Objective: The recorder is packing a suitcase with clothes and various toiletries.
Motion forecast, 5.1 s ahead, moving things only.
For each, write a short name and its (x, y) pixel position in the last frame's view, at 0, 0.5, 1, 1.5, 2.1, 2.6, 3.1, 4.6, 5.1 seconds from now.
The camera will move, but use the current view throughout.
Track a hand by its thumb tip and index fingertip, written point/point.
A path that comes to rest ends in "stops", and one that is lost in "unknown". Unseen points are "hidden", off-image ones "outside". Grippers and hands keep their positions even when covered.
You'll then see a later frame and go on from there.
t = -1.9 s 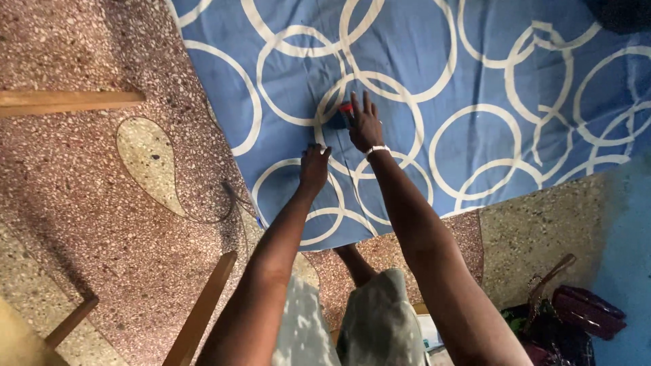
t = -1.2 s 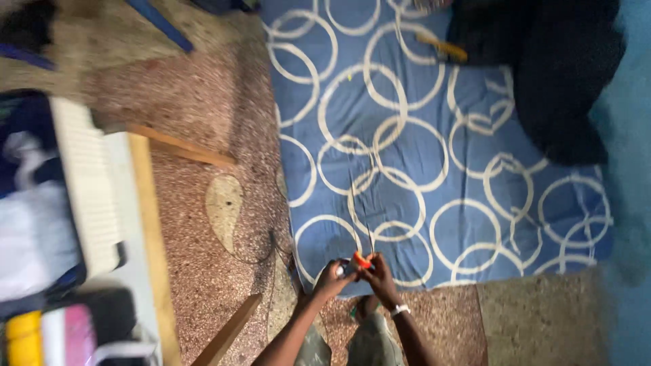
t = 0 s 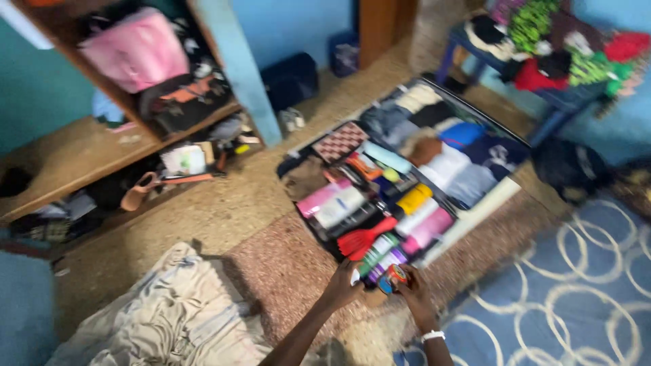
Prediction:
small blue jar with red lid: (392, 278) (319, 191) (292, 167) hidden hidden (252, 154) stops
small bottle with white cap: (355, 276) (290, 219) (267, 156) (287, 149) (274, 137) (278, 142) (278, 140) hidden (271, 141)
small taupe brown cloth: (303, 180) (303, 180) (303, 180) (275, 180) (277, 165) stops
left hand: (363, 282)/(362, 259) (296, 226)/(295, 210) (272, 160)/(269, 142) (288, 154)/(292, 142) (277, 142)/(279, 131) (281, 147)/(279, 133) (277, 146)/(282, 132) (281, 144)/(287, 123) (314, 172)/(323, 160)
right hand: (394, 281)/(397, 266) (327, 192)/(331, 183) (292, 166)/(296, 165) (276, 165)/(285, 160) (260, 160)/(265, 154) (272, 163)/(278, 156) (295, 175)/(302, 167) (266, 163)/(273, 151) (301, 192)/(311, 178)

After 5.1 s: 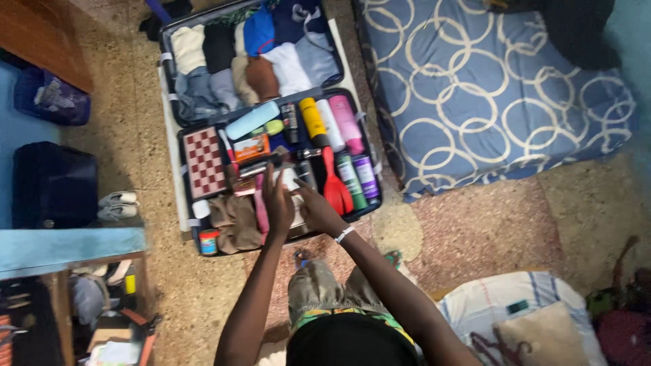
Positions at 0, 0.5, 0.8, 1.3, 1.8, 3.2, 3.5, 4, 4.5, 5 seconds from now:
thin clear pens: hidden hidden hidden hidden hidden (437, 56) (435, 66) (435, 80) (430, 78) (429, 86)
yellow wide-tooth comb: (490, 5) (490, 5) (490, 5) (490, 5) (490, 5) hidden hidden hidden hidden (480, 18)
left hand: (287, 185)/(279, 168) (406, 177)/(402, 155) (428, 161)/(428, 139) (444, 102)/(446, 82) (452, 88)/(451, 72) (422, 70)/(423, 67) (434, 73)/(433, 70) (435, 84)/(435, 89) (430, 84)/(430, 83) (430, 93)/(430, 95)
right hand: (303, 210)/(292, 192) (413, 185)/(408, 159) (433, 172)/(436, 142) (468, 110)/(478, 83) (484, 93)/(488, 74) (434, 62)/(434, 59) (438, 72)/(438, 72) (448, 73)/(446, 71) unknown

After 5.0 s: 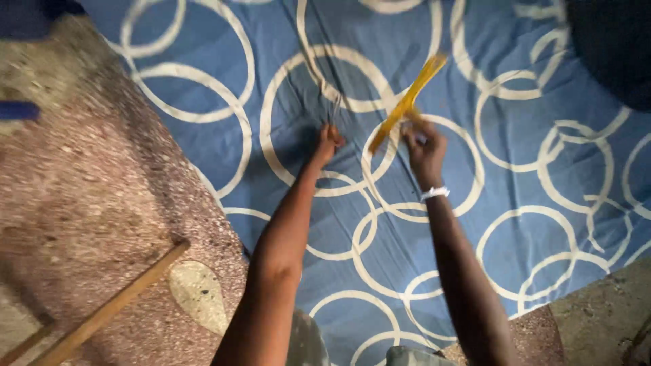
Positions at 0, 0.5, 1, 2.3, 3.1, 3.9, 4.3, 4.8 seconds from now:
thin clear pens: (335, 110) (418, 316) outside outside outside outside outside outside
yellow wide-tooth comb: (407, 104) (474, 365) outside outside outside outside outside outside
left hand: (340, 127)/(343, 130) (405, 289)/(414, 277) outside outside outside outside outside outside
right hand: (408, 130)/(414, 119) (451, 319)/(475, 283) outside outside outside outside outside outside

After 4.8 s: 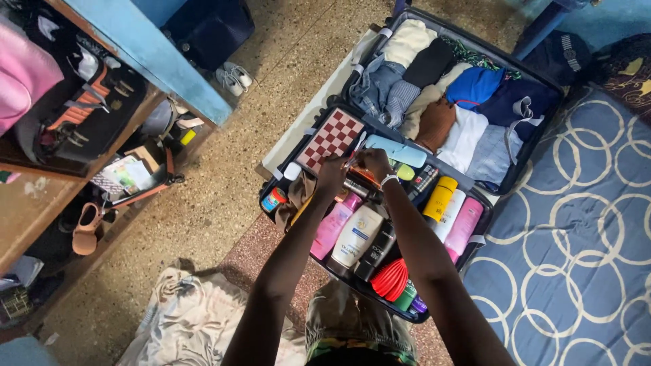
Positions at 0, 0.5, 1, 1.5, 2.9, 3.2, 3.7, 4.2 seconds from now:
left hand: (346, 168)/(348, 157) (336, 163)/(341, 153) (327, 195)/(328, 182) (341, 219)/(343, 209) (320, 173)/(323, 166) (310, 174)/(316, 169) (257, 139)/(263, 137) (273, 67)/(287, 57)
right hand: (359, 153)/(355, 155) (341, 158)/(341, 154) (357, 180)/(355, 174) (370, 159)/(367, 166) (303, 162)/(300, 155) (254, 185)/(254, 182) (221, 115)/(219, 114) (291, 63)/(291, 64)

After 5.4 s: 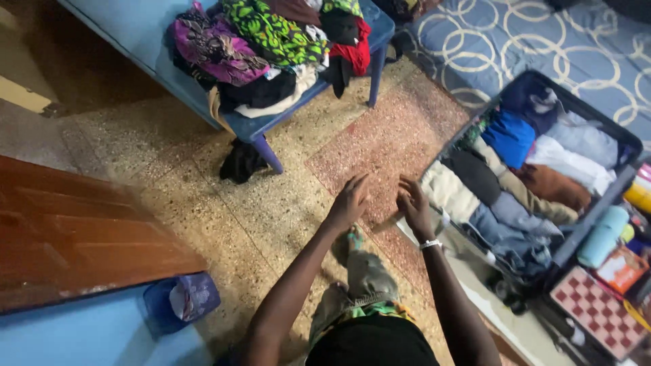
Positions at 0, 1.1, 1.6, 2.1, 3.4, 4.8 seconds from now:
maroon ribbed garment: (295, 9) (295, 9) (278, 12) (285, 6) (420, 40) (410, 87)
left hand: (369, 196)/(368, 173) (285, 29)/(282, 9) outside outside outside (374, 64)/(391, 68)
right hand: (400, 191)/(402, 177) (312, 45)/(312, 36) outside outside outside (492, 44)/(506, 38)

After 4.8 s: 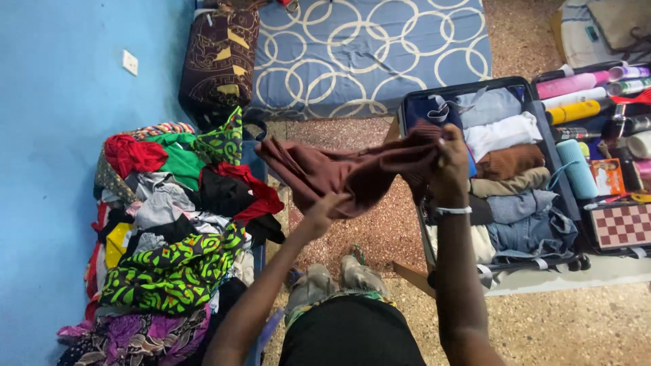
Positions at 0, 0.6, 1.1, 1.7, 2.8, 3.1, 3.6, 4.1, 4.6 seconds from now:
maroon ribbed garment: (351, 173) (369, 170) (336, 171) (375, 180) (393, 181) (403, 198) (353, 169) (300, 175) (302, 190)
left hand: (333, 209)/(346, 196) (344, 193)/(345, 200) (347, 152)/(354, 154) (332, 150)/(345, 145) (353, 188)/(361, 184) (363, 171)/(365, 168) (287, 135)/(289, 132) (250, 143)/(252, 137) (243, 172)/(218, 139)
right hand: (441, 142)/(444, 127) (417, 107)/(426, 70) (363, 177)/(363, 158) (393, 181)/(371, 133) (453, 163)/(429, 146) (459, 188)/(431, 175) (421, 184)/(429, 151) (397, 155)/(388, 154) (386, 187)/(382, 178)

